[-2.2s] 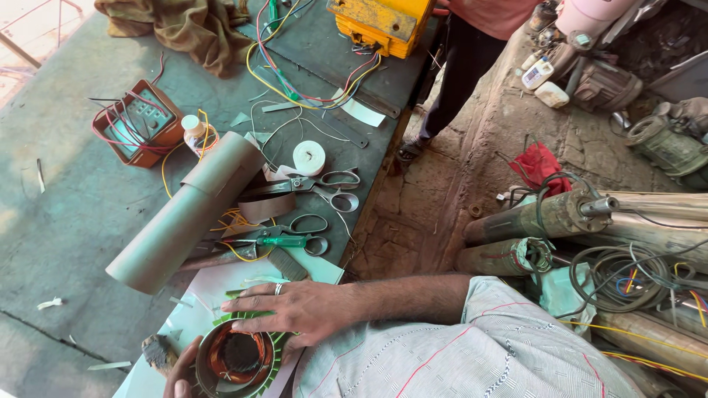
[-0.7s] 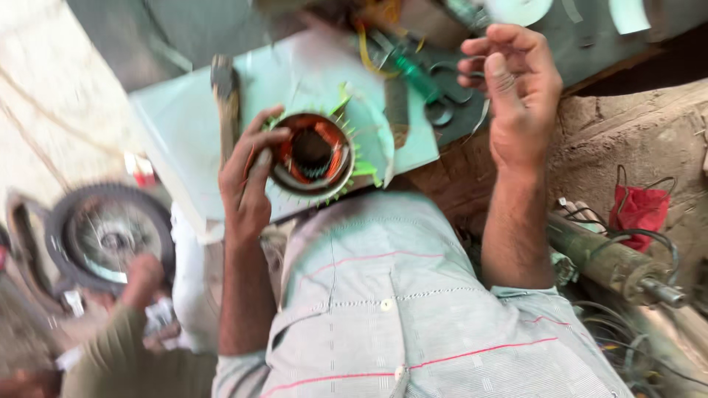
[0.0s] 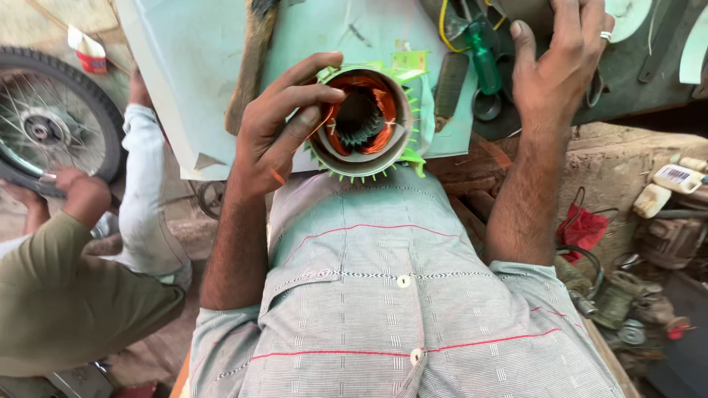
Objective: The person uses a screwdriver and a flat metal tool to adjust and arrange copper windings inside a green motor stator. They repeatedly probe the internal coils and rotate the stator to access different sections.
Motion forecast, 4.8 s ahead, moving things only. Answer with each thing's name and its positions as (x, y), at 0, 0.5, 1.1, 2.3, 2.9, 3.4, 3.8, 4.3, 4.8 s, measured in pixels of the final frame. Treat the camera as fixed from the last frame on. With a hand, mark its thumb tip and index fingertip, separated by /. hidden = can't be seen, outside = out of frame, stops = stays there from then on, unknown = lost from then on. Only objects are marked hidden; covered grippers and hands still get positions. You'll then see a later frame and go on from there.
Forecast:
green motor stator with copper windings: (361, 119) (340, 110) (332, 80) (329, 79) (333, 83) (339, 86) (339, 96) (346, 106) (346, 106)
flat brown insulation sheet piece: (531, 15) (563, 19) (384, 30) (364, 22) (318, 37) (318, 37) (316, 44) (322, 72) (313, 80)
left hand: (312, 109)/(333, 96) (263, 107)/(278, 62) (284, 119)/(290, 67) (283, 106)/(289, 71) (309, 139)/(280, 55) (345, 143)/(280, 45) (331, 107)/(310, 79) (330, 115)/(320, 95) (339, 116)/(328, 102)
right hand: (518, 32)/(547, 8) (566, 44)/(592, 15) (440, 47)/(437, 24) (420, 52)/(435, 30) (390, 42)/outside (398, 50)/(397, 23) (356, 64)/(364, 39) (385, 70)/(361, 62) (383, 81)/(345, 73)

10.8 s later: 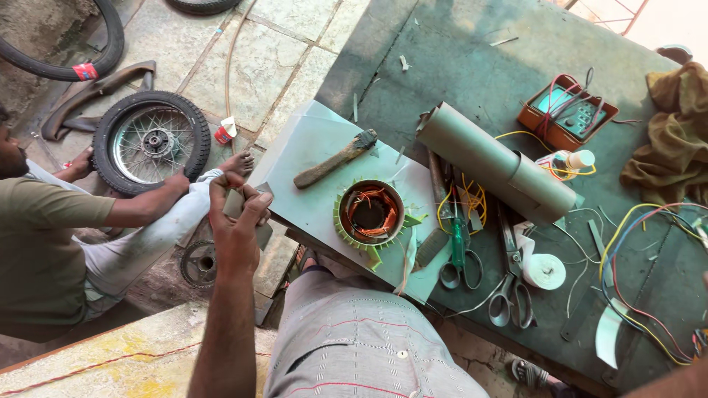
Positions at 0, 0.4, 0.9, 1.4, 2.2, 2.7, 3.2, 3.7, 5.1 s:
green motor stator with copper windings: (372, 216) (372, 216) (372, 216) (372, 216) (372, 216) (372, 216) (372, 216) (372, 216) (368, 233)
flat brown insulation sheet piece: (250, 199) hidden hidden hidden (370, 234) (332, 200) (346, 172) (359, 147) hidden
green-handled screwdriver with yellow-sleeved shaft: hidden (571, 320) (538, 345) (517, 348) (482, 325) (546, 260) (579, 281) (620, 358) (458, 262)
left hand: (265, 197)/(244, 186) (408, 270)/(418, 231) (422, 295)/(418, 285) (397, 269)/(400, 269) (395, 246)/(391, 251) (359, 211)/(354, 184) (367, 162)/(371, 131) (378, 159)/(369, 157) (379, 238)/(411, 173)
right hand: (666, 266)/(684, 243) (580, 349)/(591, 313) (555, 362)/(575, 348) (533, 381)/(589, 383) (461, 325)/(468, 305) (538, 265)/(552, 257) (558, 279)/(566, 275) (602, 349)/(631, 352) (456, 295)/(458, 261)

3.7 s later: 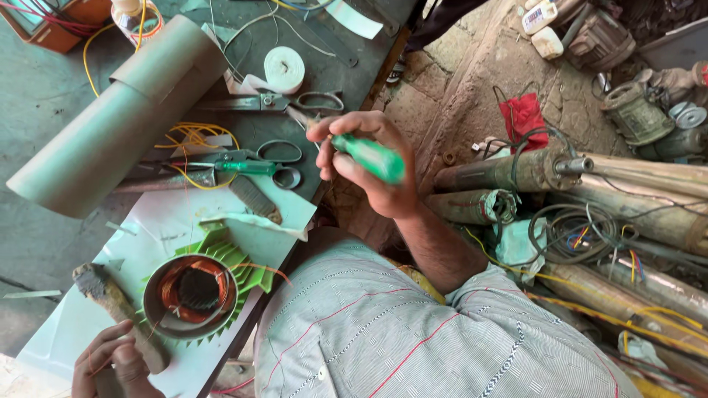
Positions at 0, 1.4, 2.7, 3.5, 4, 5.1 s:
green motor stator with copper windings: (197, 294) (203, 286) (203, 285) (199, 281) (193, 283) (187, 280)
flat brown insulation sheet piece: (108, 381) hidden (223, 350) (223, 348) (211, 357) hidden
green-handled screwdriver with yellow-sleeved shaft: (345, 144) (250, 286) (242, 292) (241, 285) (232, 296) (211, 172)
left hand: (127, 350)/(128, 350) (237, 329)/(145, 301) (240, 329)/(158, 292) (237, 326)/(160, 290) (232, 321)/(154, 287) (235, 335)/(199, 306)
right hand: (336, 159)/(337, 133) (287, 293)/(247, 291) (285, 303)/(243, 294) (289, 295)/(247, 287) (277, 306)/(236, 298) (200, 156)/(214, 154)

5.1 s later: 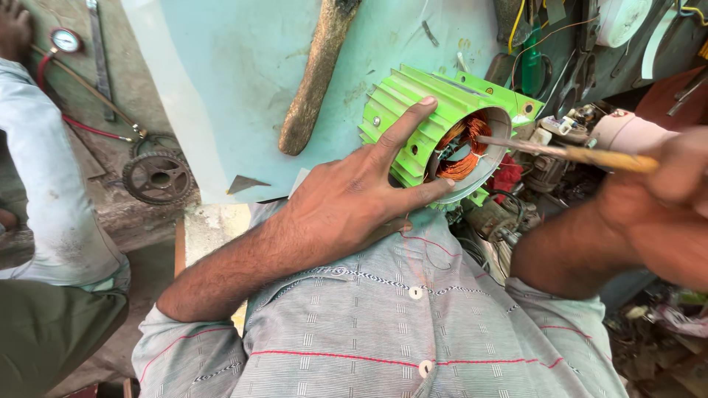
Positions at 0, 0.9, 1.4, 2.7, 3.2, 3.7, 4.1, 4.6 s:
green motor stator with copper windings: (445, 135) (442, 127) (439, 127) (449, 128) (476, 137) (464, 179) (464, 179) (473, 187)
flat brown insulation sheet piece: hidden hidden hidden hidden hidden hidden (578, 166) (495, 138)
green-handled screwdriver with yellow-sleeved shaft: (631, 163) (583, 131) (561, 143) (536, 123) (664, 97) hidden hidden hidden
left hand: (402, 230)/(449, 192) (407, 229)/(453, 188) (406, 216)/(447, 184) (410, 213)/(451, 189) (385, 189)/(451, 166) (531, 258)/(510, 171) (519, 178)/(522, 111) (457, 170)/(466, 133)
right hand: outside/(705, 210) (670, 165)/(597, 105) (629, 181)/(599, 166) (705, 135)/(626, 144) (702, 89)/(666, 102) (629, 97)/(639, 84) (565, 191)/(598, 171) (518, 137)/(531, 131)

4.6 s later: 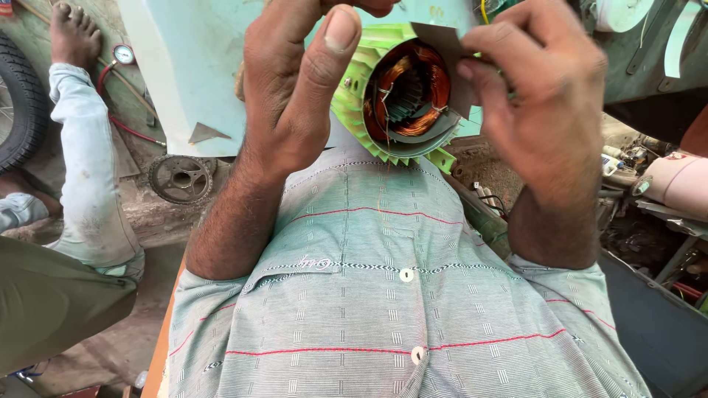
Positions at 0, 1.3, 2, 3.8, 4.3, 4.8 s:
green motor stator with copper windings: (405, 95) (412, 91) (410, 93) (405, 101) (396, 94) (389, 88)
flat brown insulation sheet piece: (448, 64) (423, 51) (417, 53) (423, 55) (402, 56) (410, 41)
left hand: (332, 33)/(369, 23) (408, 129)/(382, 60) (381, 128)/(368, 96) (372, 67)/(379, 57) unknown
right hand: (475, 61)/(479, 45) (467, 47)/(451, 32) (472, 45)/(442, 35) (456, 62)/(436, 51) (424, 66)/(419, 52) (437, 53)/(427, 47)

